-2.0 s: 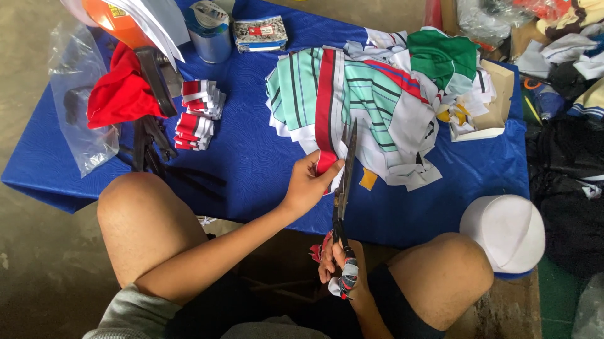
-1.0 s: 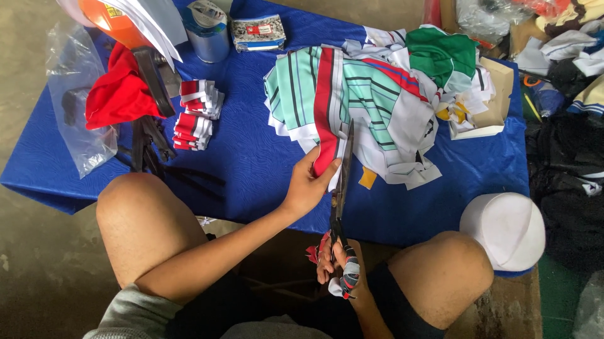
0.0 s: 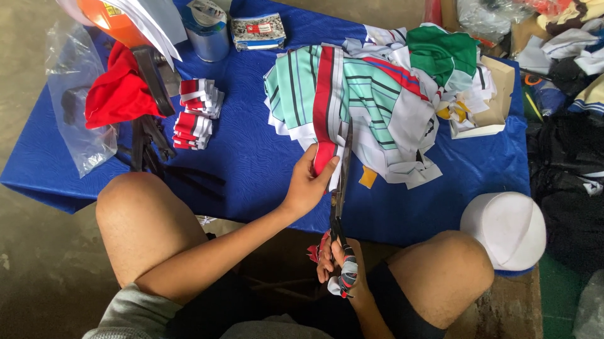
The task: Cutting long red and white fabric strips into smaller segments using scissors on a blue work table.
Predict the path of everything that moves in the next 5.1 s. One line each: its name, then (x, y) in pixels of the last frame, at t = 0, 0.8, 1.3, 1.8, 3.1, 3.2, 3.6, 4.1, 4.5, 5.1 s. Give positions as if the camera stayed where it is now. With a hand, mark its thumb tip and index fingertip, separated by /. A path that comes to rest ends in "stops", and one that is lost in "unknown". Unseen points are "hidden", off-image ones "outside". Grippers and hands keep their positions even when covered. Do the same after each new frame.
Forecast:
left hand: (336, 158)/(332, 164) (336, 157)/(333, 161) (336, 156)/(334, 160) (336, 155)/(336, 156) (331, 152)/(329, 143) (331, 149)/(331, 149) (330, 144)/(327, 147) (337, 153)/(323, 161) (336, 153)/(323, 162) (336, 154)/(319, 167)
right hand: (334, 243)/(326, 257) (334, 242)/(328, 257) (343, 245)/(342, 267) (337, 242)/(329, 260) (335, 244)/(326, 261) (334, 243)/(325, 260) (333, 246)/(325, 263) (335, 244)/(324, 262) stops

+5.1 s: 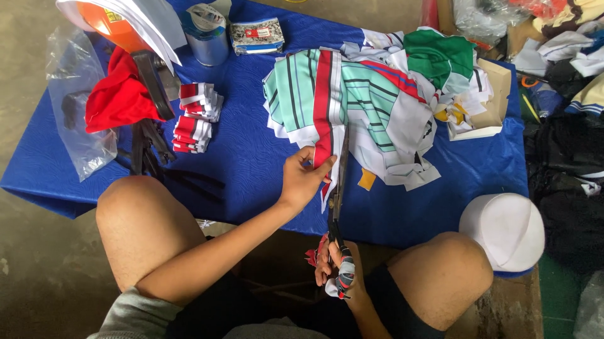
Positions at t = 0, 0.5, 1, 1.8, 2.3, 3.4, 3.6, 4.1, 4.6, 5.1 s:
left hand: (334, 157)/(317, 170) (334, 158)/(325, 165) (332, 155)/(331, 148) (331, 160)/(333, 151) (329, 161)/(331, 154) (337, 171)/(336, 171) (337, 170)/(334, 174) (338, 171)/(334, 176) (339, 172)/(336, 175) (335, 161)/(331, 169)
right hand: (333, 244)/(325, 261) (331, 244)/(324, 261) (332, 244)/(322, 263) (335, 254)/(324, 273) (343, 256)/(328, 276) (332, 252)/(323, 272) stops

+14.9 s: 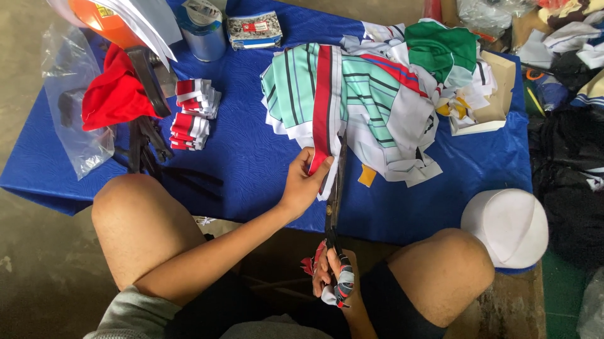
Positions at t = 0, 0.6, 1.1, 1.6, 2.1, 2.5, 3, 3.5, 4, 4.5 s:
left hand: (330, 158)/(324, 166) (332, 159)/(328, 162) (333, 160)/(327, 166) (330, 155)/(328, 163) (326, 152)/(329, 150) (329, 157)/(332, 157) (334, 161)/(328, 169) (334, 162)/(319, 177) stops
right hand: (330, 252)/(324, 271) (332, 254)/(324, 272) (332, 252)/(325, 271) (334, 254)/(325, 269) (334, 261)/(323, 272) (337, 266)/(321, 274) (332, 252)/(320, 270) stops

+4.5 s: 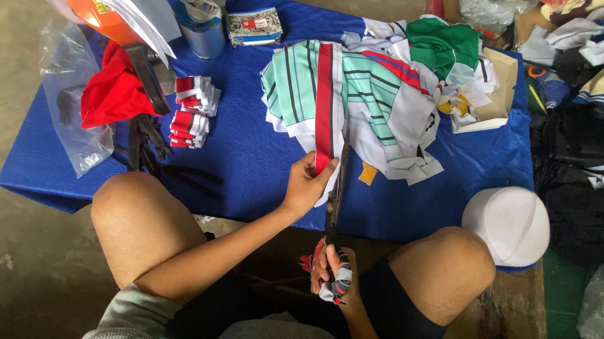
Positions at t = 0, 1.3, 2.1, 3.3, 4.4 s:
large scissors with cloth-wrapped handles: (332, 213) (355, 206) (383, 182) (376, 163) (395, 147)
long red and white fabric strip: (329, 124) (317, 115) (303, 118) (314, 121) (317, 129)
left hand: (335, 160)/(322, 175) (305, 124)/(305, 136) (288, 139)/(273, 120) (305, 158)/(297, 154) (317, 142)/(315, 118)
right hand: (330, 248)/(322, 269) (345, 236)/(347, 261) (370, 209)/(378, 230) (349, 187)/(354, 212) (323, 165)/(324, 179)

